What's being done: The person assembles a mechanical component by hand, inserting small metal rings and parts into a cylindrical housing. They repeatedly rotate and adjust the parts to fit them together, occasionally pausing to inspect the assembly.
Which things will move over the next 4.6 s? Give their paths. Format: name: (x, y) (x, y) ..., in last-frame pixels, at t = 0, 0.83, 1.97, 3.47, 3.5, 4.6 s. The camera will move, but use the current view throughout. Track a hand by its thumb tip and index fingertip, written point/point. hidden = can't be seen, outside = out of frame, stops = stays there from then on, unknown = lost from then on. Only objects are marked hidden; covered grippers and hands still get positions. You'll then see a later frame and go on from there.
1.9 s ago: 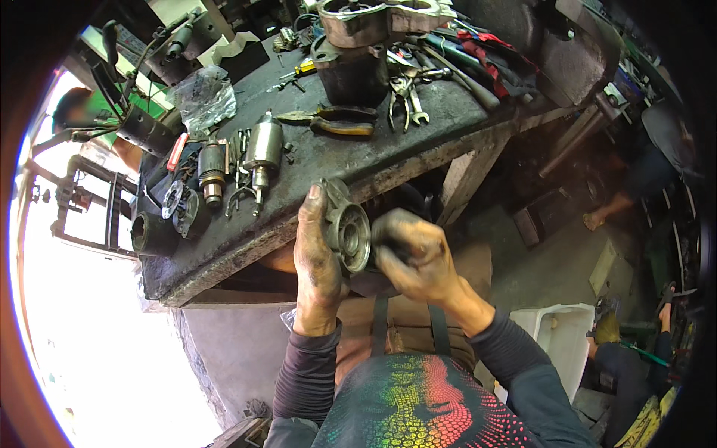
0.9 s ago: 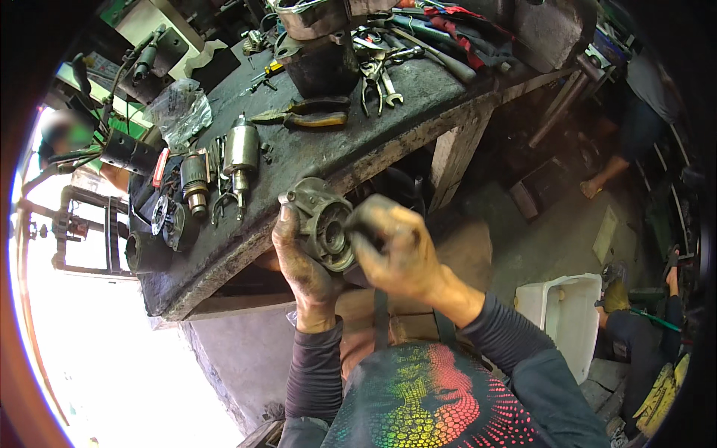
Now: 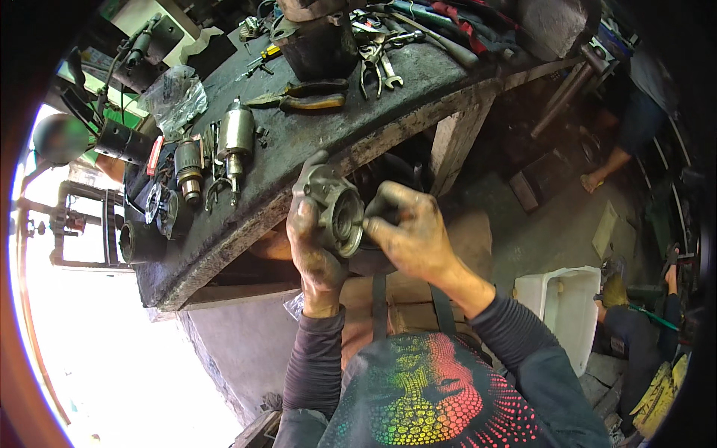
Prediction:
round gray metal end housing: (335, 212) (340, 215) (349, 221) (296, 144) (296, 144) (284, 141)
thin metal scraper with orange end: (376, 220) (389, 259) (390, 272) (360, 160) (360, 160) (329, 161)
left hand: (293, 206)/(321, 171) (306, 191)/(330, 157) (320, 205)/(345, 172) (283, 131)/(284, 116) (284, 132)/(283, 122) (248, 127)/(271, 123)
right hand: (374, 226)/(373, 220) (378, 248)/(374, 236) (387, 274)/(374, 261) (340, 150)/(342, 139) (338, 150)/(340, 143) (321, 162)/(320, 155)

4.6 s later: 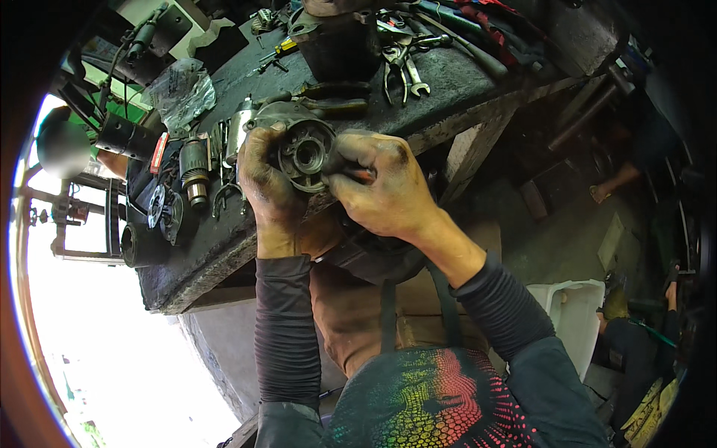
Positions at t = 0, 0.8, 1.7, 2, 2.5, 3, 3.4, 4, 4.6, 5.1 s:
round gray metal end housing: (299, 146) (311, 148) (309, 144) (311, 142) (309, 142) (309, 142) (310, 141) (314, 141) (316, 132) (320, 123)
thin metal scraper with orange end: (348, 172) (371, 151) (364, 201) (370, 187) (362, 193) (358, 186) (361, 182) (364, 186) (362, 177) (360, 169)
left hand: (261, 129)/(285, 126) (305, 141)/(298, 107) (311, 145)/(303, 104) (304, 141)/(303, 105) (304, 140)/(305, 115) (302, 144)/(300, 107) (306, 145)/(303, 113) (306, 138)/(303, 127) (312, 126)/(311, 116) (313, 120)/(314, 108)
right hand: (340, 173)/(339, 165) (354, 160)/(346, 141) (354, 201)/(351, 194) (359, 200)/(353, 191) (354, 198)/(358, 187) (352, 197)/(350, 184) (359, 191)/(346, 171) (354, 193)/(343, 182) (358, 180)/(345, 172) (368, 166)/(346, 161)

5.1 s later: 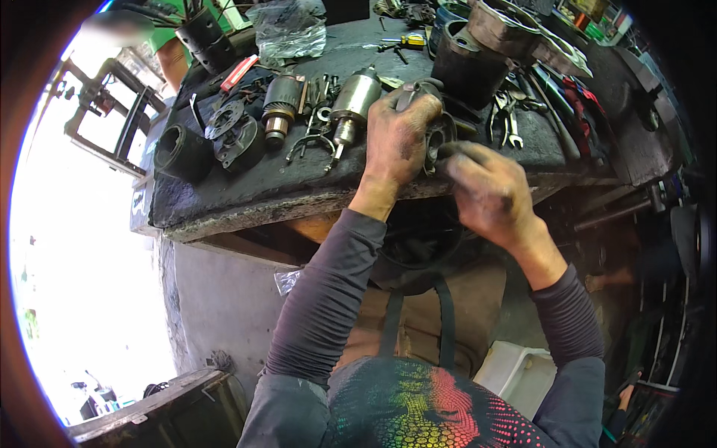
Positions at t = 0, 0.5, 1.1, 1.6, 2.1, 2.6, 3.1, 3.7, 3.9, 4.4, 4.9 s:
round gray metal end housing: (434, 127) (436, 127) (436, 130) (431, 129) (414, 138) (430, 143) (426, 140) (427, 136) (426, 136) (425, 137) (486, 157)
thin metal scraper with orange end: (455, 183) (458, 189) (459, 182) (456, 179) (447, 179) (452, 201) (447, 194) (452, 193) (454, 194) (458, 201) (532, 216)
left hand: (426, 120)/(436, 111) (430, 122)/(441, 108) (426, 120)/(439, 109) (427, 123)/(432, 113) (402, 118)/(413, 107) (423, 143)/(416, 95) (425, 140)/(416, 97) (427, 136)/(422, 96) (426, 132)/(421, 94) (421, 134)/(423, 93) (471, 182)/(516, 147)
right hand: (459, 183)/(450, 170) (456, 180)/(448, 170) (450, 174)/(450, 165) (447, 175)/(445, 162) (430, 177)/(430, 161) (436, 200)/(447, 182) (436, 198)/(446, 180) (441, 204)/(445, 186) (442, 200)/(445, 181) (445, 203)/(446, 181) (516, 209)/(520, 211)

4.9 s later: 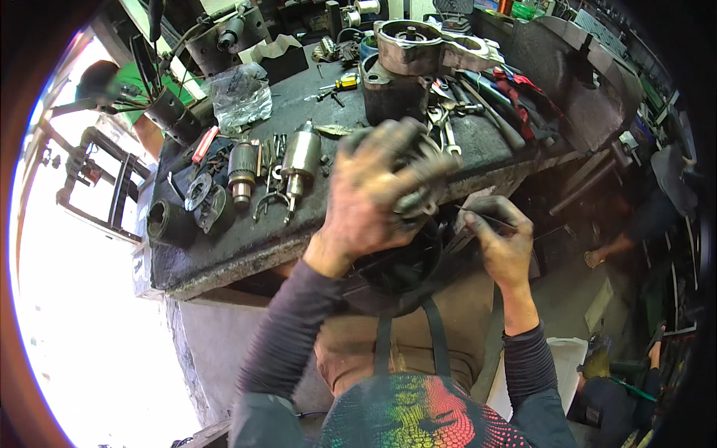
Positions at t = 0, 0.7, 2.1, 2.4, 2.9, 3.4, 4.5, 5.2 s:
round gray metal end housing: (417, 177) (354, 156) (352, 164) (354, 160) stops
thin metal scraper with orange end: (484, 216) (475, 242) (406, 209) (407, 202) (408, 203) (411, 202) (407, 193) (404, 189)
left hand: (412, 202)/(440, 160) (368, 156)/(354, 116) (359, 160)/(346, 125) (364, 157)/(349, 126) (372, 157)/(359, 138) (381, 168)/(371, 151) (358, 151)/(350, 130) (365, 150)/(360, 135)
right hand: (467, 215)/(471, 215) (459, 238)/(459, 231) (405, 206)/(387, 185) (408, 206)/(391, 188) (403, 198)/(390, 188) (401, 202)/(393, 190) (403, 194)/(387, 177) (411, 196)/(387, 174)

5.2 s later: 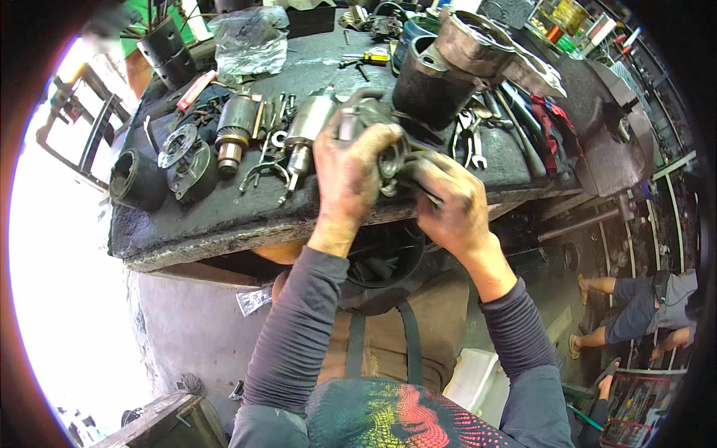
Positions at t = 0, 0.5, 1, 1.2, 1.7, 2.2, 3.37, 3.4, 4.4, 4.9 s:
round gray metal end housing: (380, 141) (380, 141) (374, 149) (426, 174) (351, 178) (346, 242) (353, 175) (355, 171) (362, 162) (362, 164)
thin metal scraper with orange end: (422, 190) (415, 191) (437, 169) (496, 205) (462, 234) (411, 231) (411, 182) (408, 180) (404, 167) (399, 193)
left hand: (392, 137)/(391, 118) (387, 130)/(383, 114) (377, 127)/(377, 99) (403, 202)/(457, 173) (354, 182)/(304, 166) (308, 246)/(334, 219) (359, 148)/(325, 140) (362, 143)/(326, 134) (375, 113)/(356, 116) (378, 109)/(349, 110)
right hand: (426, 198)/(409, 169) (422, 204)/(411, 176) (430, 176)/(433, 162) (483, 203)/(483, 198) (438, 228)/(436, 222) (394, 227)/(390, 222) (391, 184)/(387, 180) (387, 184)/(386, 180) (397, 173)/(397, 160) (397, 195)/(400, 184)

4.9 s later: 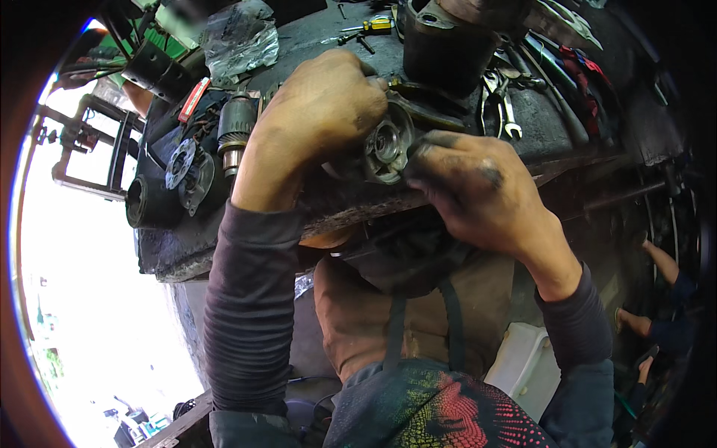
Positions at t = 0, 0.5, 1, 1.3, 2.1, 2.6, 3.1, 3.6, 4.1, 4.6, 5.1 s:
round gray metal end housing: (379, 148) (385, 144) (385, 144) (387, 143) (384, 142) (383, 141) (388, 147) (388, 159) (377, 163) (383, 160) (396, 149)
thin metal scraper with orange end: (421, 179) (428, 165) (425, 173) (427, 182) (432, 166) (433, 173) (438, 189) (428, 158) (421, 175) (424, 199) (427, 198)
left hand: (384, 84)/(355, 90) (396, 102)/(372, 95) (403, 100)/(378, 93) (395, 88)/(372, 87) (401, 92)/(376, 93) (400, 94)/(375, 91) (391, 87)/(369, 87) (367, 104)/(360, 104) (348, 118)/(357, 117) (358, 119)/(361, 117) (373, 110)/(369, 111)
right hand: (419, 181)/(420, 170) (427, 175)/(426, 167) (420, 175)/(418, 163) (419, 182)/(421, 174) (424, 175)/(427, 170) (433, 173)/(424, 164) (425, 177)/(431, 165) (410, 166)/(408, 151) (414, 180)/(410, 163) (414, 212)/(416, 182) (430, 229)/(410, 191)

